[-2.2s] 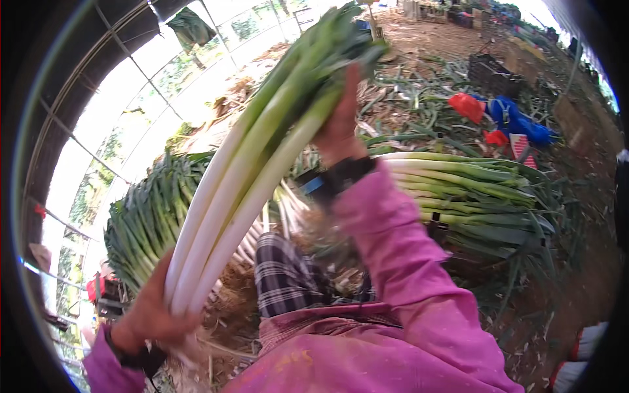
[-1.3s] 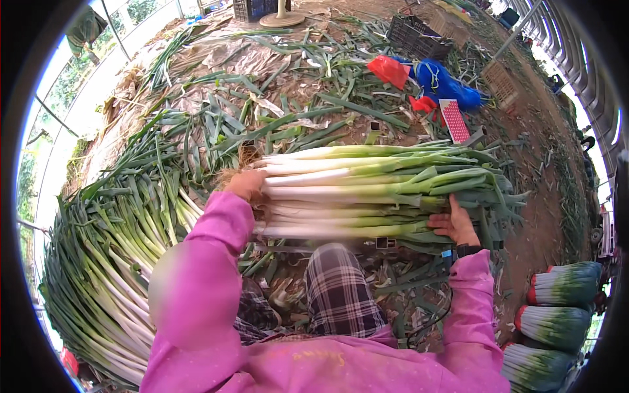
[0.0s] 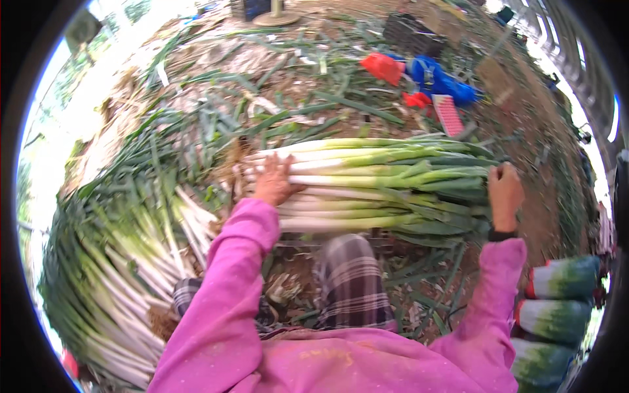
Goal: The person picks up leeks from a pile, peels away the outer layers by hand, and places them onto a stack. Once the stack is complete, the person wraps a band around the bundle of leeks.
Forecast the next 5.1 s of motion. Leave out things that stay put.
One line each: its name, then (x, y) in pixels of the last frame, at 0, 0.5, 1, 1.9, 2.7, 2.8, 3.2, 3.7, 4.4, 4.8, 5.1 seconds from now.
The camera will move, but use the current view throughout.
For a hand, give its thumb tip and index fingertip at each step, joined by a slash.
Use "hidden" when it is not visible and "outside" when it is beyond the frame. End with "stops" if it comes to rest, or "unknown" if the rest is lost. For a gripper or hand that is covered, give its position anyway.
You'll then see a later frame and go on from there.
bunch of leeks: hidden hidden hidden (175, 225) (186, 213) (187, 207) (202, 202) (154, 244) (323, 152) (373, 185) (367, 180)
left hand: (308, 186)/(293, 154) (277, 180)/(271, 160) (215, 165)/(215, 166) (175, 273)/(171, 275) (192, 255)/(193, 250) (201, 255)/(199, 249) (225, 248)/(214, 249) (159, 304)/(163, 293) (193, 239)/(195, 212) (280, 197)/(283, 189) (272, 199)/(274, 193)
right hand: (482, 174)/(493, 169) (394, 179)/(404, 150) (398, 180)/(410, 151) (409, 172)/(415, 146) (417, 175)/(422, 148) (415, 173)/(420, 146) unknown

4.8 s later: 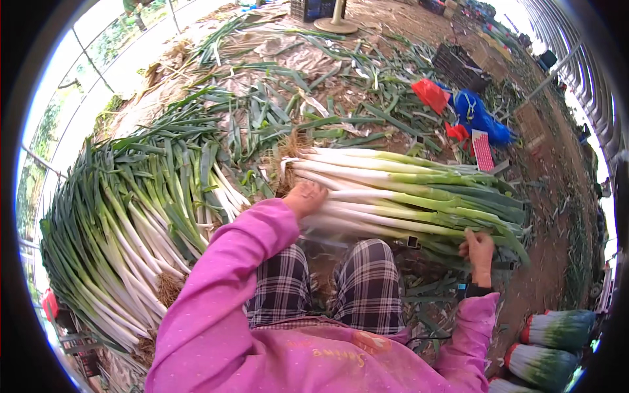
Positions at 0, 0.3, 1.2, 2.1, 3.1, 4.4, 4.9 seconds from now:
single leek: hidden hidden hidden (288, 99) (399, 227) (398, 230) hidden
left hand: (316, 193)/(320, 187) (308, 194)/(310, 189) (226, 211)/(224, 206) (264, 165)/(269, 136) (358, 225)/(364, 212) (317, 211)/(322, 207) (319, 211)/(320, 209)
right hand: (471, 222)/(469, 230) (427, 231)/(440, 194) (441, 224)/(444, 197) (429, 224)/(435, 196) (459, 254)/(468, 245) (491, 227)/(499, 234) (433, 236)/(434, 220)

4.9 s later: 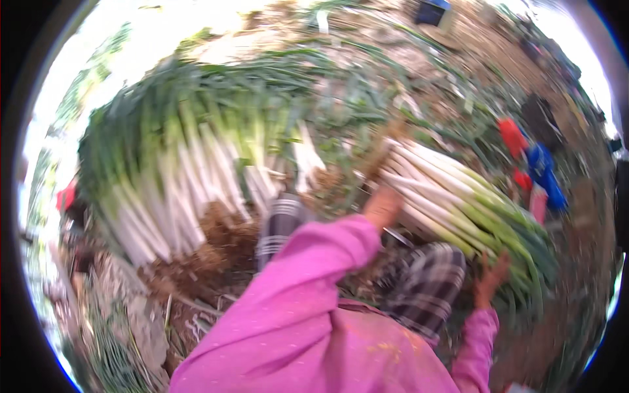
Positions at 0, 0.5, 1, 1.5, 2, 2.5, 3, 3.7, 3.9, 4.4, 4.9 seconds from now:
bunch of leeks: hidden (244, 150) (251, 152) (229, 168) (265, 189) (283, 128) (410, 98) (463, 213) (456, 209) stops
left hand: (392, 201)/(393, 199) (264, 201)/(252, 201) (280, 198)/(255, 200) (220, 242)/(215, 215) (226, 299)/(218, 270) (252, 270)/(220, 218) (288, 224)/(287, 164) (418, 182)/(430, 172) (421, 185)/(433, 175) (411, 178)/(418, 159) (353, 127)/(355, 126)
right hand: (478, 263)/(486, 248) (482, 262)/(487, 245) (485, 262)/(489, 246) (389, 183)/(382, 167) (251, 180)/(245, 164) (261, 137)/(258, 109) (610, 218)/(617, 217) (513, 267)/(506, 277) (481, 241)/(503, 219) (473, 243)/(493, 203) (478, 246)/(493, 205)

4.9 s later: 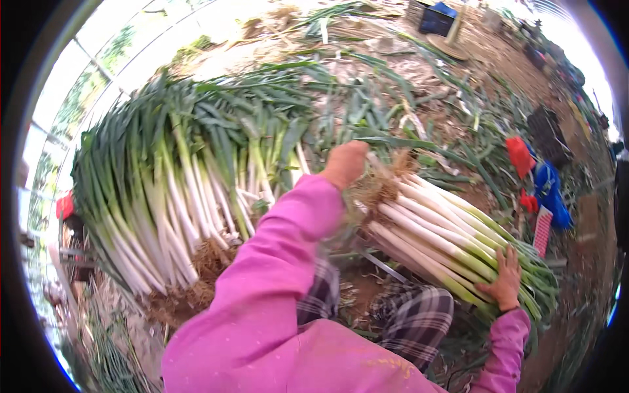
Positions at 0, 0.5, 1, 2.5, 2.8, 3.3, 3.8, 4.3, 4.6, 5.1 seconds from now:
bunch of leeks: hidden (256, 174) (213, 154) (479, 286) (479, 285) (488, 285) (485, 281) (499, 290) stops
left hand: (356, 158)/(359, 156) (289, 221)/(279, 220) (263, 189)/(261, 182) (412, 242)/(423, 224) (416, 246)/(418, 239) (411, 231)/(408, 229) (410, 228)/(408, 227) (407, 226)/(404, 224) (407, 221)/(405, 222) (409, 231)/(406, 230)
right hand: (481, 286)/(501, 245) (486, 284)/(505, 244) (481, 281)/(503, 243) (497, 295)/(506, 287) (502, 301)/(497, 292) (528, 317)/(520, 306) (541, 306)/(542, 308) (538, 329)/(535, 331) (542, 326)/(542, 326) (477, 312)/(488, 306)

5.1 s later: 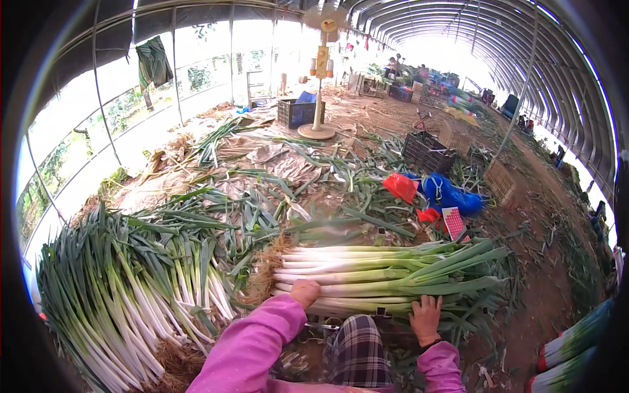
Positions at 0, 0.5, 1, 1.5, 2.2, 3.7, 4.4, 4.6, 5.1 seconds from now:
bunch of leeks: hidden hidden hidden hidden (183, 312) (162, 322) (191, 324) (196, 314) (212, 279)
left hand: (314, 286)/(313, 287) (359, 291)/(365, 266) (356, 299)/(360, 275) (299, 273)/(299, 270) (206, 344)/(204, 344) (184, 360)/(182, 348) (203, 350)/(199, 334) (216, 374)/(199, 343) (188, 363)/(176, 328)
right hand: (411, 312)/(415, 302) (407, 307)/(410, 300) (393, 284)/(403, 265) (394, 279)/(402, 263) (417, 276)/(417, 258) (237, 308)/(238, 302) (195, 333)/(194, 329) (196, 326)/(193, 327) (278, 224)/(251, 212)

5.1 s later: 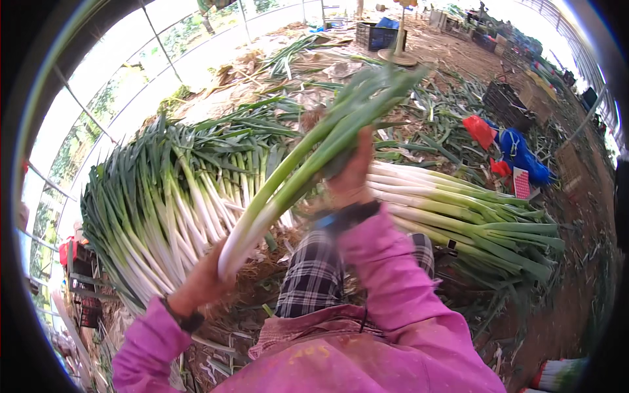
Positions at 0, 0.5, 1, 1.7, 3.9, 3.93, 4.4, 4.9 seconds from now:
bunch of leeks: (290, 177) (470, 186) (447, 186) (448, 189) hidden hidden hidden hidden
single leek: hidden hidden hidden hidden (190, 183) (190, 182) (143, 182) (162, 76)
left hand: (238, 273)/(234, 232) (407, 179)/(411, 161) (404, 178)/(406, 168) (397, 167)/(398, 160) (196, 222)/(191, 216) (193, 224)/(189, 219) (85, 171)/(91, 161) unknown
right hand: (378, 125)/(346, 110) (558, 215)/(553, 212) (471, 203)/(471, 187) (477, 211)/(476, 193) (474, 206)/(476, 195) (473, 206)/(475, 195) (333, 190)/(333, 171) (309, 136)/(277, 120)

